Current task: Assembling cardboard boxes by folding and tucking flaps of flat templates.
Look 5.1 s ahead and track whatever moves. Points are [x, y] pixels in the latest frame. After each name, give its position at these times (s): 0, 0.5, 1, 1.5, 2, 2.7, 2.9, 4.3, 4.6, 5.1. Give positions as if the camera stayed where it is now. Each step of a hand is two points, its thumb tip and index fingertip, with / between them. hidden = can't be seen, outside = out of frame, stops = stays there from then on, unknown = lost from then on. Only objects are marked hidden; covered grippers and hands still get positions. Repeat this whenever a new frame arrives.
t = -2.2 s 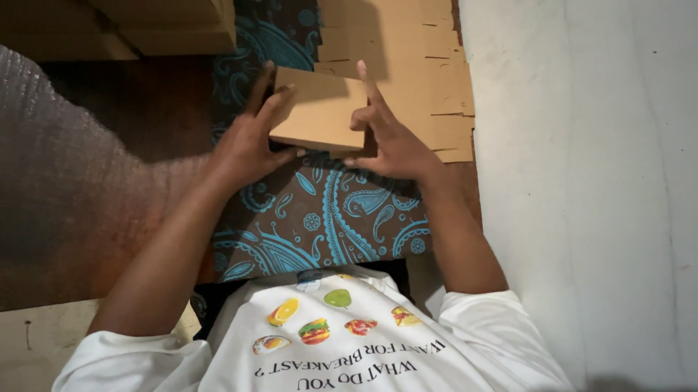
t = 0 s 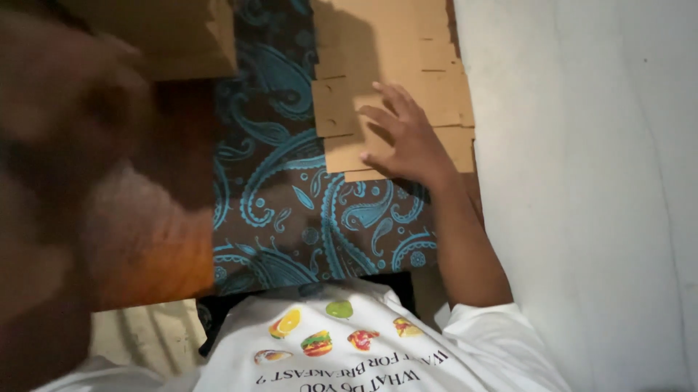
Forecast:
brown cardboard box template: [386, 52] [386, 52] [387, 58] [488, 53] [522, 75] [420, 108] [325, 150] [333, 159] stops
left hand: [172, 92]/[179, 114] [310, 127]/[310, 100] [299, 116]/[301, 96] [345, 181]/[360, 150] [333, 154]/[344, 124] [279, 95]/[287, 78] [263, 98]/[257, 60] [377, 146]/[376, 112] [367, 123]/[357, 96] [363, 115]/[361, 72]
right hand: [360, 159]/[358, 109] [367, 173]/[354, 122] [384, 127]/[377, 128] [524, 81]/[512, 63] [525, 162]/[565, 129] [456, 195]/[521, 180] [373, 251]/[382, 226] [364, 35]/[355, 34] [367, 63]/[360, 54] [385, 64]/[380, 51]

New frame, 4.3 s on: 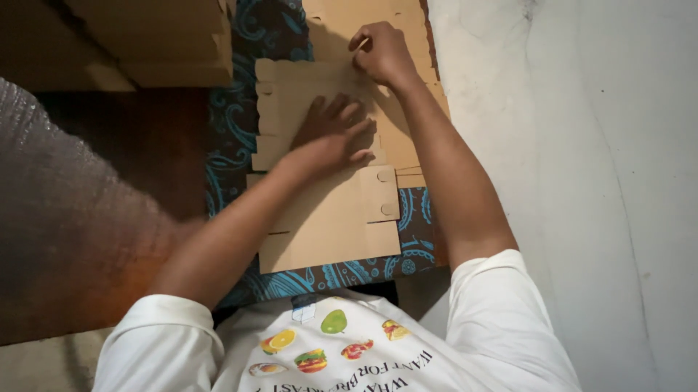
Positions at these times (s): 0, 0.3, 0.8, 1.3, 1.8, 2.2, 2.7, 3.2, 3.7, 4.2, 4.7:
left hand: [371, 156]/[370, 124] [364, 134]/[355, 108] [359, 126]/[358, 87] [364, 128]/[366, 82] [363, 128]/[365, 79] [360, 127]/[364, 82] [351, 123]/[353, 109] [274, 98]/[274, 69] [287, 92]/[288, 73] [282, 82]/[287, 76] [287, 82]/[286, 80]
right hand: [359, 53]/[350, 51] [363, 79]/[357, 69] [380, 80]/[376, 68] [371, 87]/[366, 74] [366, 80]/[365, 67] [367, 78]/[368, 70] [362, 80]/[362, 76] [374, 87]/[370, 71] [293, 110]/[284, 73] [306, 118]/[295, 77] [301, 111]/[298, 76]

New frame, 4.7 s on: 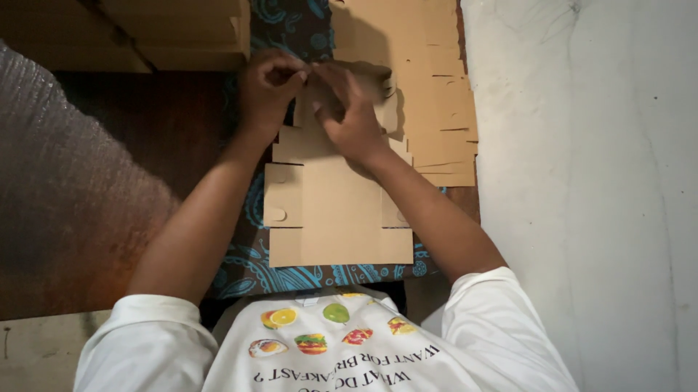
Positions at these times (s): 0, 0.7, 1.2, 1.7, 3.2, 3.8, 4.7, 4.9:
brown cardboard box template: [340, 166] [339, 165] [341, 167] [335, 147] [337, 122] [339, 121] stops
left hand: [303, 73]/[303, 71] [300, 70]/[296, 59] [303, 75]/[300, 63] [293, 52]/[299, 50] [370, 161]/[386, 127] [379, 165]/[394, 130] [375, 165]/[385, 129] [376, 167]/[387, 128]
right hand: [316, 104]/[315, 67] [323, 102]/[313, 75] [319, 107]/[307, 73] [424, 84]/[420, 68] [410, 135]/[399, 130] [389, 129]/[394, 108] [395, 126]/[403, 113] [387, 123]/[391, 102]

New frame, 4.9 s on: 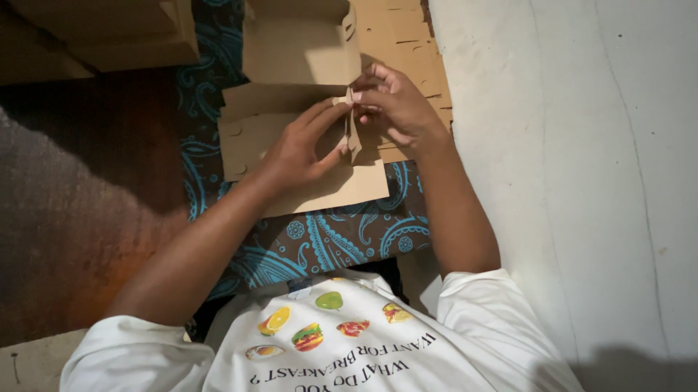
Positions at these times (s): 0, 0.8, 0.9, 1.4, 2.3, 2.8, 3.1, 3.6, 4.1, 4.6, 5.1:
brown cardboard box template: [298, 98] [313, 92] [325, 91] [337, 92] [311, 89] [308, 84] [309, 77] [313, 82] [301, 77] [302, 57] [305, 58]
left hand: [344, 147]/[349, 104] [273, 122]/[265, 98] [287, 139]/[274, 107] [259, 115]/[252, 99] [264, 102]/[256, 96] [261, 109]/[251, 80] [322, 136]/[325, 120] [390, 162]/[393, 144] [362, 136]/[363, 114] [344, 124]/[350, 111] [348, 119]/[352, 103]
right hand: [349, 99]/[351, 76] [308, 101]/[314, 78] [273, 120]/[274, 89] [294, 108]/[306, 85] [278, 118]/[273, 108] [296, 125]/[288, 109] [367, 101]/[365, 84] [375, 89]/[366, 86] [361, 106]/[353, 87] [355, 104]/[357, 81] [355, 104]/[357, 80]

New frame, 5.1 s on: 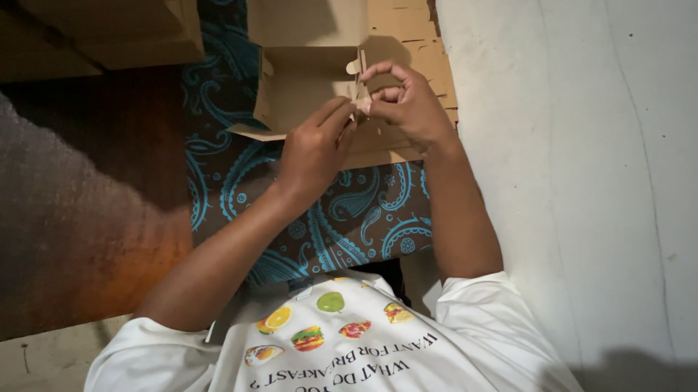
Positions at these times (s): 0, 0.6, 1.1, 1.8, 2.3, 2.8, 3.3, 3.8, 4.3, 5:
left hand: [351, 121]/[355, 105] [334, 126]/[344, 90] [268, 107]/[266, 101] [273, 100]/[273, 103] [277, 105]/[281, 108] [256, 95]/[261, 96] [264, 94]/[262, 77] [262, 92]/[256, 76] [264, 101]/[257, 109] [268, 106]/[260, 120]
right hand: [359, 106]/[361, 82] [359, 108]/[355, 95] [273, 146]/[278, 136] [286, 121]/[288, 116] [286, 122]/[287, 113] [287, 131]/[280, 120] [293, 114]/[287, 94] [290, 76]/[277, 65] [285, 123]/[282, 109] [308, 97]/[307, 96]

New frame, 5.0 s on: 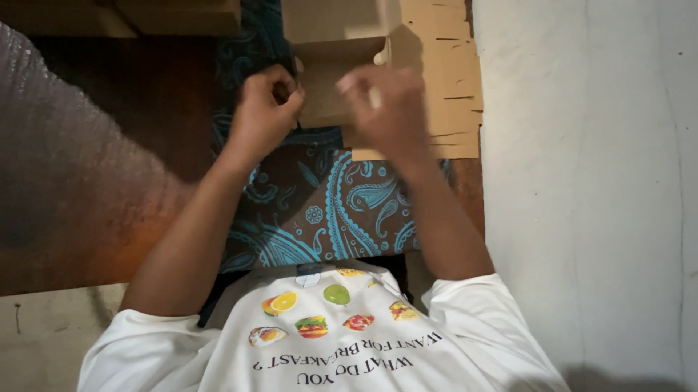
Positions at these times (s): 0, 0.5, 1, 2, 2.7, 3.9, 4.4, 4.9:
brown cardboard box template: [340, 54] [337, 53] [341, 51] [335, 74] [336, 81] [347, 51] hidden hidden
left hand: [302, 89]/[294, 102] [302, 58]/[278, 48] [280, 34]/[278, 8] [298, 111]/[291, 59] [299, 124]/[294, 79] [300, 87]/[334, 59] [261, 31]/outside [292, 98]/[290, 72]
right hand: [348, 83]/[346, 83] [389, 51]/[397, 40] [410, 41]/outside [381, 107]/[374, 70] [388, 115]/[378, 95] [429, 81]/[440, 45] [455, 60]/[463, 35] [380, 147]/[385, 87]

